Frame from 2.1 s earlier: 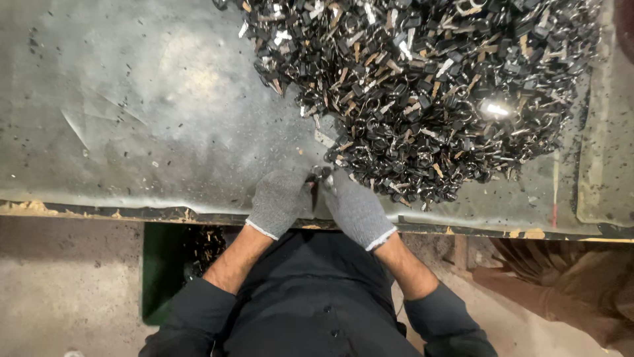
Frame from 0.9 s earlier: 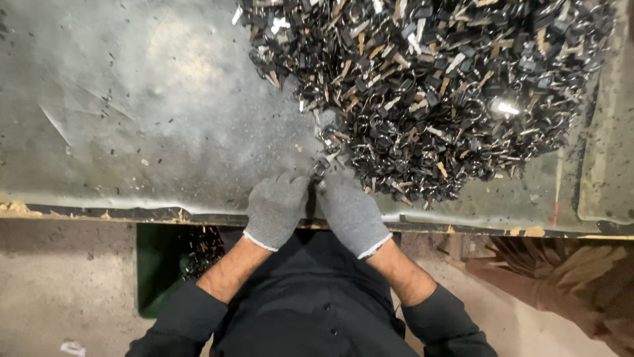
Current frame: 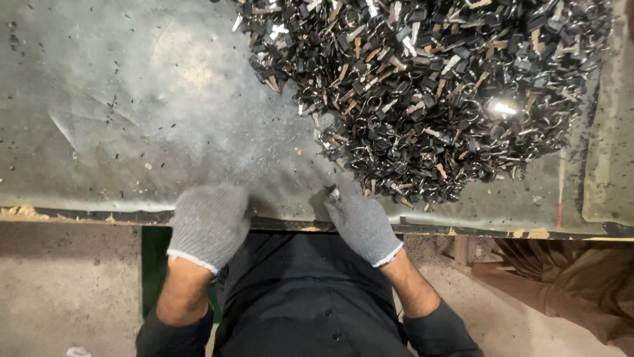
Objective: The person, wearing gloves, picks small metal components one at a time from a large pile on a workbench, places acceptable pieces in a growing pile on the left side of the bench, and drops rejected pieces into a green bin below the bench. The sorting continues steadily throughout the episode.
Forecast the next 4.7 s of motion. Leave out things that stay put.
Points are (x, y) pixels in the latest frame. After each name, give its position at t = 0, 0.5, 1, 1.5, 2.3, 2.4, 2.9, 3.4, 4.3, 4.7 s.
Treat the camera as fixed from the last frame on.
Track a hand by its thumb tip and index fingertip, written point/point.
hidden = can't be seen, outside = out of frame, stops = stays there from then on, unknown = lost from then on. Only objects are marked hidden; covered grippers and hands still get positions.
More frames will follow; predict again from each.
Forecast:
black-headed keys on a ring: hidden (332, 171) (328, 180) (317, 172) (320, 173) (319, 174) (321, 170) (323, 167) hidden hidden
left hand: (256, 201)/(256, 205) (320, 170)/(322, 159) (321, 183)/(332, 168) (303, 181)/(306, 171) (307, 185)/(310, 175) (310, 184)/(314, 170) (306, 181)/(317, 167) (308, 185)/(306, 176) (307, 186)/(312, 171) (323, 172)/(335, 155)
right hand: (328, 203)/(338, 182) (325, 213)/(337, 201) (330, 207)/(338, 197) (320, 192)/(330, 174) (328, 188)/(334, 181) (329, 187)/(335, 178) (321, 196)/(328, 183) (333, 199)/(337, 181) (330, 190)/(334, 180) (324, 211)/(329, 204)

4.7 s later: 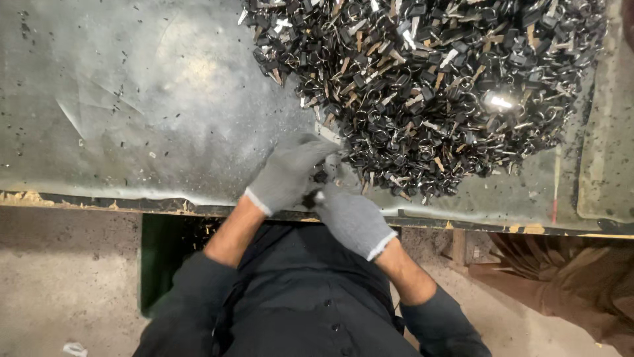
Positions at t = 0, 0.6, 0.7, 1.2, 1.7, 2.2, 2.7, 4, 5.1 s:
black-headed keys on a ring: (321, 175) (323, 166) (322, 164) (320, 164) (319, 160) (315, 167) hidden hidden hidden
left hand: (323, 165)/(336, 148) (308, 174)/(311, 165) (306, 175)/(309, 167) (309, 172)/(315, 160) (305, 174)/(316, 156) (310, 180)/(308, 183) (355, 162)/(348, 142) (311, 175)/(309, 161) (311, 178)/(311, 168)
right hand: (324, 206)/(329, 198) (328, 179)/(337, 172) (328, 180)/(337, 170) (331, 174)/(335, 170) (318, 179)/(328, 164) (325, 189)/(336, 179) (329, 212)/(336, 201) (330, 195)/(327, 172) (339, 182)/(342, 174)

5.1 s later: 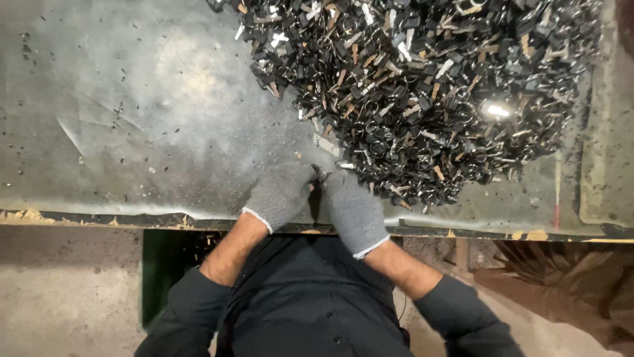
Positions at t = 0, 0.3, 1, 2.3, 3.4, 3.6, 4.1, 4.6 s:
left hand: (311, 187)/(311, 178) (308, 188)/(309, 177) (308, 194)/(313, 181) (312, 183)/(317, 167) (308, 189)/(306, 181) (304, 195)/(315, 181) (310, 193)/(315, 177) (315, 198)/(322, 179)
right hand: (339, 191)/(342, 183) (329, 192)/(339, 177) (335, 191)/(342, 190) (330, 190)/(340, 179) (335, 204)/(342, 194) (332, 201)/(336, 194) (332, 197)/(341, 183) (335, 210)/(343, 191)

